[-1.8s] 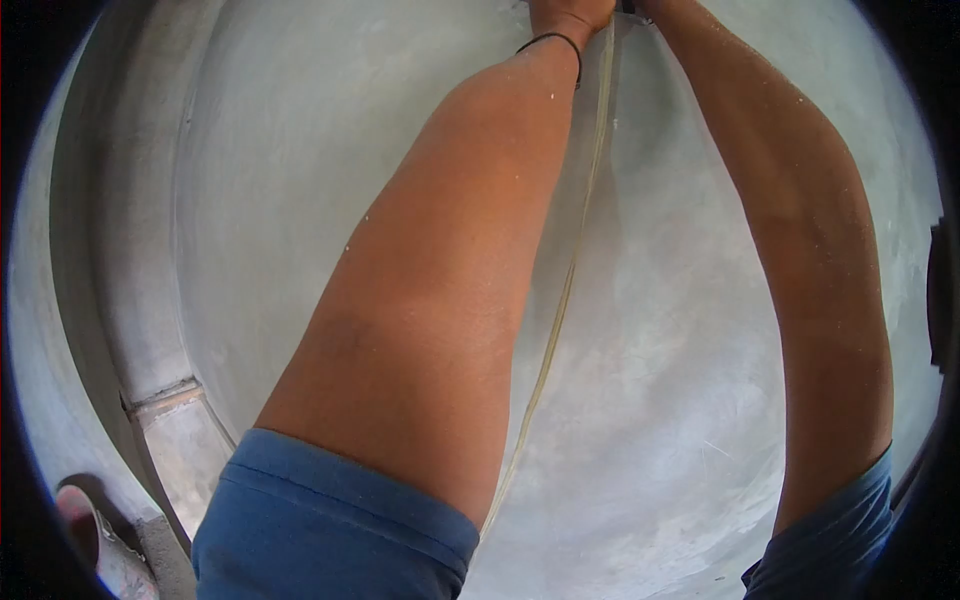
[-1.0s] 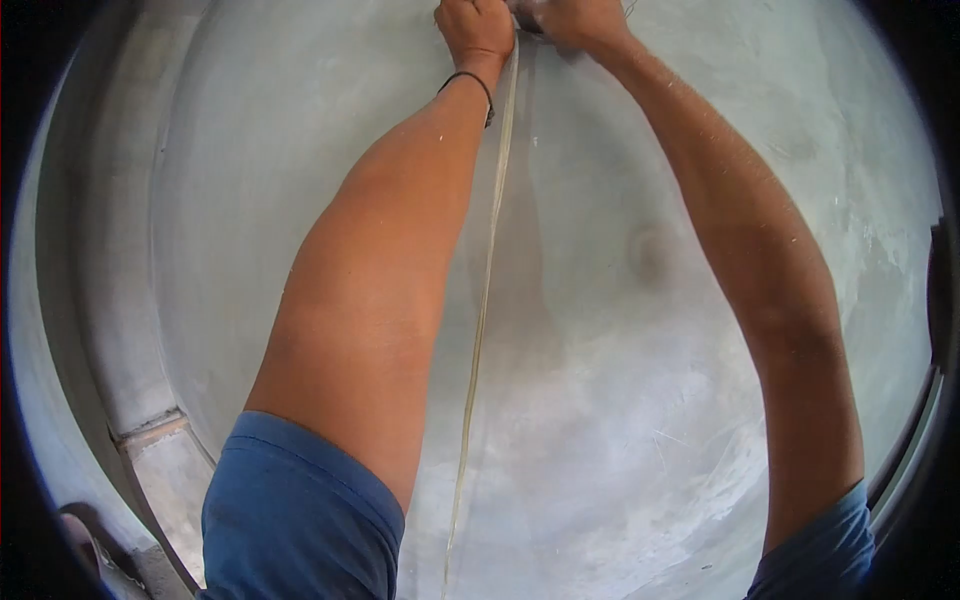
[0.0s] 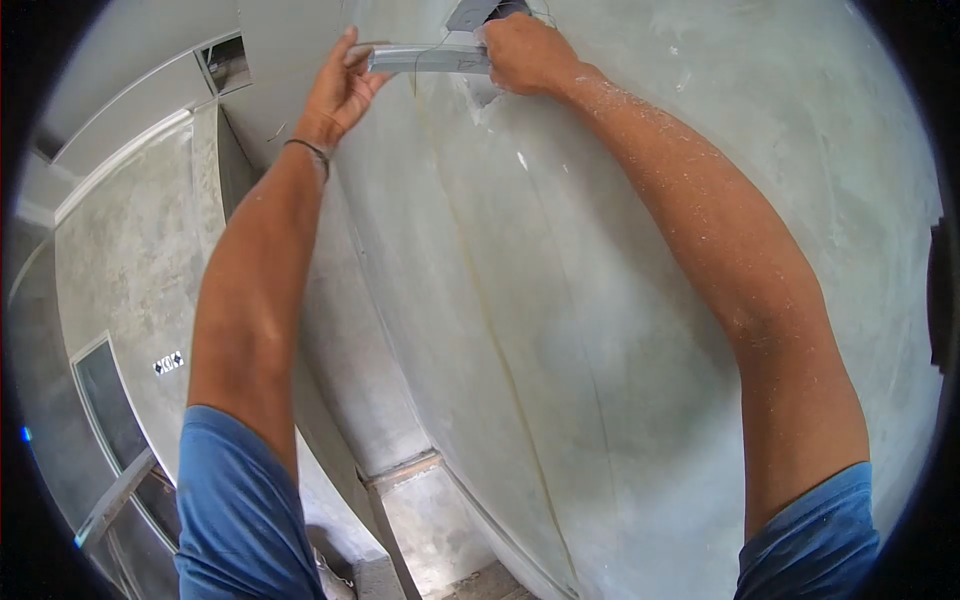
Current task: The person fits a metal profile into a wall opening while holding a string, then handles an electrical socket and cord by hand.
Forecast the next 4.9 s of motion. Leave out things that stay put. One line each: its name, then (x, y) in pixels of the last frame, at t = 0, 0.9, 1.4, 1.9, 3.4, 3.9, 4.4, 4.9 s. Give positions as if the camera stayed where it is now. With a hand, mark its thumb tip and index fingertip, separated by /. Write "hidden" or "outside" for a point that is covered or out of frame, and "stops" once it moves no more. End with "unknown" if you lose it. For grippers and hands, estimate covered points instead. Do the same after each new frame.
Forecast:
grey metal profile: (442, 58) (454, 57) (456, 42) (475, 9) (498, 35) (447, 45) (443, 51) (463, 51)
pale yellow extension cord: (477, 285) (524, 301) (546, 294) (434, 309) (449, 291) (440, 296) (463, 326) (489, 311)
thin metal tie wire: (447, 60) hidden hidden hidden hidden (387, 36) hidden hidden
left hand: (348, 29)/(382, 42) (437, 66)/(442, 53) (413, 56)/(394, 17) (390, 97)/(379, 110) (372, 94)/(385, 109) (366, 94)/(372, 114) (378, 4)/(398, 37) (430, 57)/(431, 31)
right hand: (501, 67)/(497, 52) (483, 52)/(483, 35) outside outside (469, 26)/(485, 3) (474, 60)/(479, 40) (511, 59)/(512, 53) (508, 58)/(506, 51)

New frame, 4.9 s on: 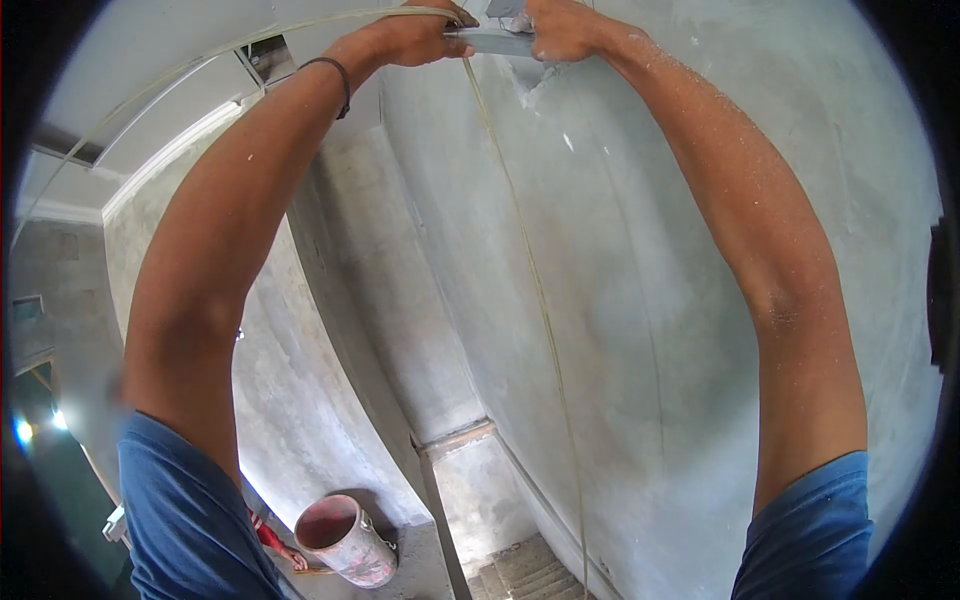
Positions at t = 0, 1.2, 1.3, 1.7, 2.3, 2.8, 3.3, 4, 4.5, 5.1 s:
grey metal profile: (502, 42) (503, 47) (501, 48) (496, 44) (491, 42) (495, 39) (501, 42) (477, 43) stops
pale yellow extension cord: (538, 285) (553, 307) (547, 305) (541, 290) (527, 256) (552, 258) (558, 255) (551, 273) stops
thin metal tie wire: hidden (495, 81) (493, 81) (476, 47) (453, 6) (460, 6) (467, 7) (447, 40) (455, 50) (459, 51)
left hand: (471, 50)/(469, 24) (464, 39)/(458, 37) (466, 36)/(458, 37) (462, 24)/(459, 25) (448, 21)/(461, 25) outside/(453, 21) outside/(452, 28) (436, 31)/(455, 37) (441, 40)/(443, 38) (449, 60)/(452, 42)
right hand: (546, 47)/(545, 39) outside/(495, 16) outside/(500, 17) outside outside outside outside/(506, 4) (477, 12)/(491, 9) outside (463, 21)/(474, 20)

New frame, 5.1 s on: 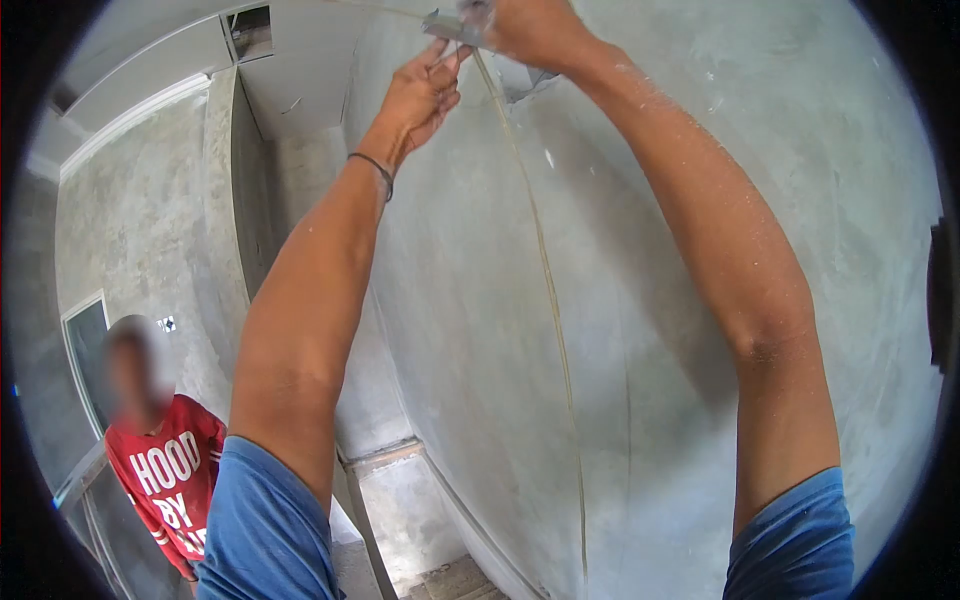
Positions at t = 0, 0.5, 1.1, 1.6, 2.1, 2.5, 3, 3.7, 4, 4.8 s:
pale yellow extension cord: (552, 285) (552, 285) (540, 325) (540, 309) (561, 321) (562, 294) (540, 283) (523, 285) (521, 315) (521, 315)
thin metal tie wire: (466, 43) (468, 64) (521, 142) (513, 148) (502, 145) (491, 143) (505, 140) (504, 133) (495, 137) (481, 150)
left hand: (453, 51)/(456, 36) (461, 72)/(456, 45) (480, 75)/(475, 64) outside outside outside (387, 34)/outside (436, 41)/(450, 49) (459, 66)/(455, 74) (465, 37)/(475, 44)
right hand: (484, 12)/(493, 14) (472, 24)/(460, 21) (499, 42)/(488, 34) (477, 38)/(479, 26) (467, 25)/(471, 11) (475, 22)/(473, 14) (470, 22)/(475, 19) (470, 21)/(486, 27) (499, 50)/(490, 30) (485, 69)/(485, 49)

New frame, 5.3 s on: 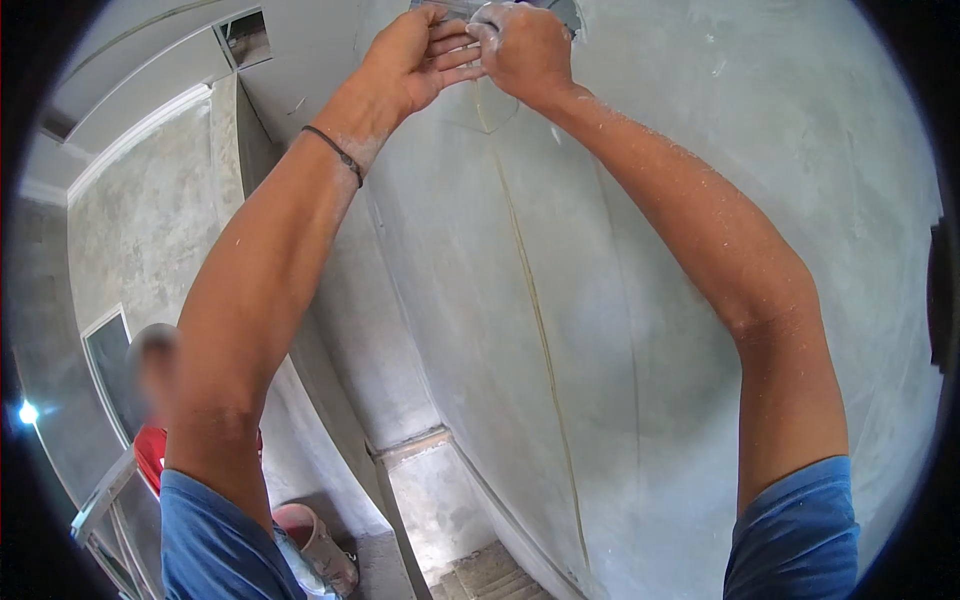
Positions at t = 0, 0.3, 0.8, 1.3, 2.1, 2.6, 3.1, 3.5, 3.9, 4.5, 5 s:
thin metal tie wire: (492, 129) (501, 129) (490, 50) (479, 60) outside outside outside outside outside (609, 52) (606, 50)
left hand: (450, 15)/(468, 24) (476, 36)/(485, 44) (482, 31)/(490, 46) (469, 42)/(478, 52) outside/(444, 586) unknown
right hand: (475, 33)/(482, 23) (476, 24)/(476, 26) (473, 30)/(478, 33) (479, 49)/(481, 37) (481, 6)/(468, 22) unknown

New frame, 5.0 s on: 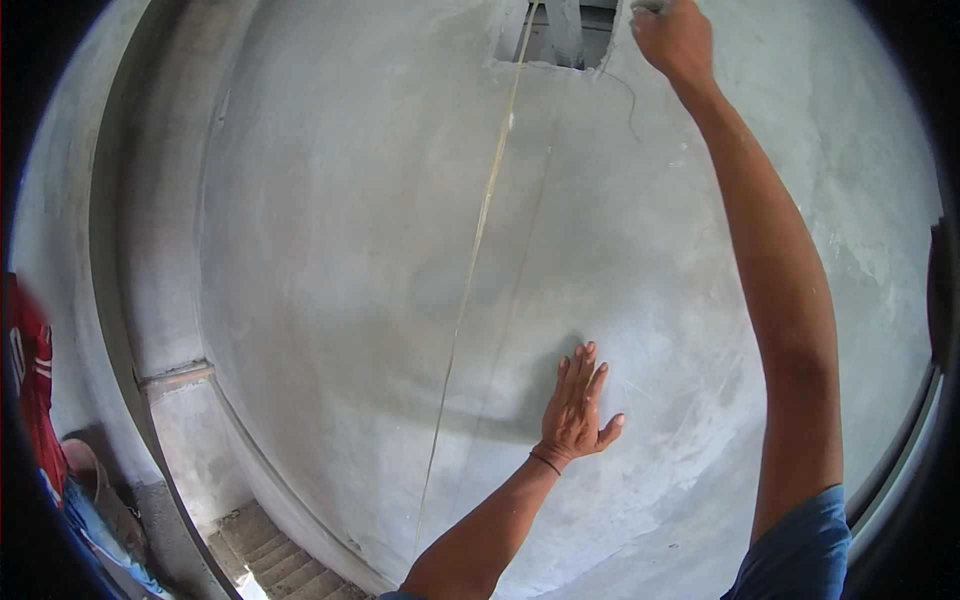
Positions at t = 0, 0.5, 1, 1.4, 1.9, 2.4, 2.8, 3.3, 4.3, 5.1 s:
pale yellow extension cord: (471, 270) (471, 270) (471, 270) (471, 270) (473, 310) (470, 262) (471, 272) (447, 283) (451, 544) (451, 544)
left hand: (622, 411)/(604, 361) (626, 406)/(607, 358) (514, 67)/(496, 46) (583, 55)/(597, 29) (617, 12)/(595, 2) (608, 6)/outside (604, 14)/outside (590, 21)/(585, 8) unknown
right hand: (649, 12)/(644, 19) outside outside outside (613, 579)/(617, 571) (611, 569)/(614, 561) (608, 567)/(610, 559) (605, 578)/(607, 570) unknown

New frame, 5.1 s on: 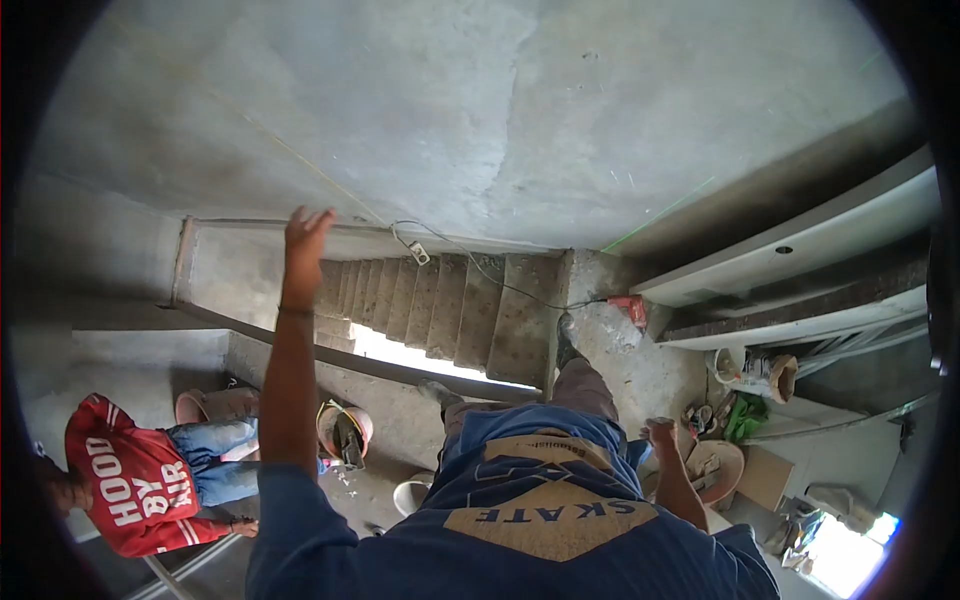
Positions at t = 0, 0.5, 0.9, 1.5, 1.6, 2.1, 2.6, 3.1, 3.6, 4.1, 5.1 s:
pale yellow extension cord: (300, 157) (319, 175) (426, 217) (533, 487) (596, 493) (675, 540) (689, 365) (634, 537) (658, 458) (651, 450) (629, 577)
cream electrical socket block: (418, 253) (428, 253) (537, 282) (615, 402) (613, 421) (560, 429) (561, 455) (559, 477) (541, 465) (560, 421) (466, 541)
black plug with cable: (423, 261) (434, 258) (549, 285) (607, 417) (615, 436) (590, 480) (582, 466) (586, 474) (570, 472) (596, 439) (496, 538)
left hand: (333, 210)/(306, 206) (414, 232)/(416, 230) (500, 269)/(510, 264) (575, 496)/(573, 472) (587, 488)/(586, 470) (567, 513)/(582, 474) (592, 516)/(587, 497) (622, 543)/(619, 524) (581, 531)/(581, 511) (601, 491)/(602, 471) outside
right hand: (645, 419)/(644, 423) (668, 414)/(667, 416) (597, 298)/(596, 259) (642, 426)/(655, 430) (660, 452)/(664, 453) (762, 496)/(746, 498) (724, 324)/(731, 292) (635, 520)/(628, 507) (616, 510)/(616, 497) (638, 483)/(636, 469) (562, 592)/(560, 590)

